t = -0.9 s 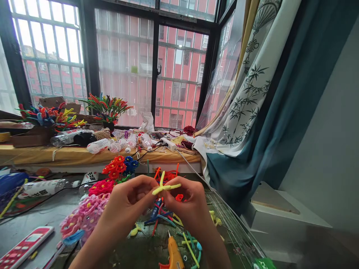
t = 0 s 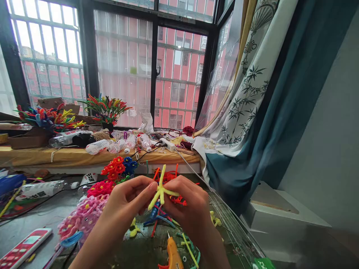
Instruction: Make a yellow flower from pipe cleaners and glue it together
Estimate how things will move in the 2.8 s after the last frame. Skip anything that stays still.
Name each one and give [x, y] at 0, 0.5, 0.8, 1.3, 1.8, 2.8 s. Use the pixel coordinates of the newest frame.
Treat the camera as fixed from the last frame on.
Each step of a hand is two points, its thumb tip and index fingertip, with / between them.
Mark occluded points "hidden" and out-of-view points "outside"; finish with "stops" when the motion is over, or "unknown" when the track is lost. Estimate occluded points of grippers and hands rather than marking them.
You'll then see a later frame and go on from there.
yellow pipe cleaner flower: [161, 190] [166, 189] [170, 192] [166, 187] [175, 191] [169, 193]
left hand: [164, 186]/[159, 196] [158, 188]/[159, 194] [157, 194]/[168, 197] [164, 185]/[162, 201] [167, 196]/[172, 203] [172, 192]/[167, 203]
right hand: [160, 192]/[160, 199] [161, 196]/[164, 197] [167, 194]/[179, 208] [163, 191]/[169, 196] [170, 192]/[174, 200] [169, 202]/[169, 204]

